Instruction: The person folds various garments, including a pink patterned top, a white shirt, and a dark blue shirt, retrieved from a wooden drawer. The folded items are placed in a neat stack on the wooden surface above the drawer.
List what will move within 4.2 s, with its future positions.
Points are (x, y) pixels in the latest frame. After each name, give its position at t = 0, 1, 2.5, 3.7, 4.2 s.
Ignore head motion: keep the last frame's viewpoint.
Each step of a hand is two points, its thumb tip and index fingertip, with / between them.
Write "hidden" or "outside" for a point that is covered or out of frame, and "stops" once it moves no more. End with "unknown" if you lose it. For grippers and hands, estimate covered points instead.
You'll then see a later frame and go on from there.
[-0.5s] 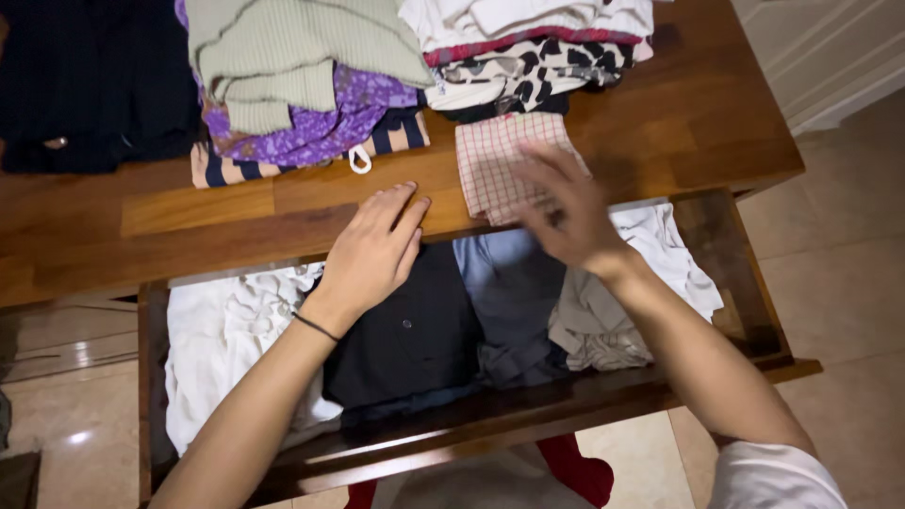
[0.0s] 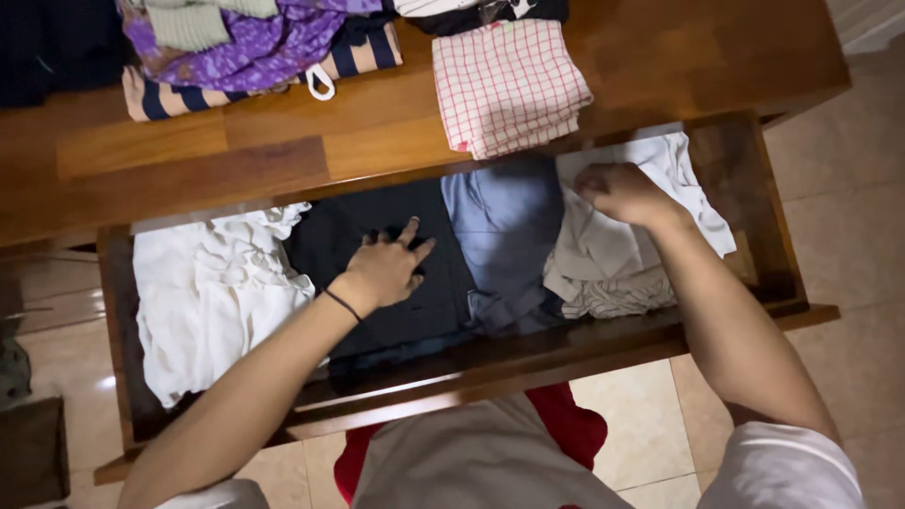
black folded garment with button: (389, 269) (389, 269) (389, 269) (373, 277) (350, 295)
left hand: (418, 280)/(434, 238) (351, 249)/(351, 203) (327, 225)/(309, 179) (311, 201)/(306, 181) (336, 288)/(349, 281)
right hand: (584, 192)/(581, 189) (609, 182)/(597, 171) (604, 196)/(589, 197) (479, 240)/(481, 232) (443, 268)/(443, 189)

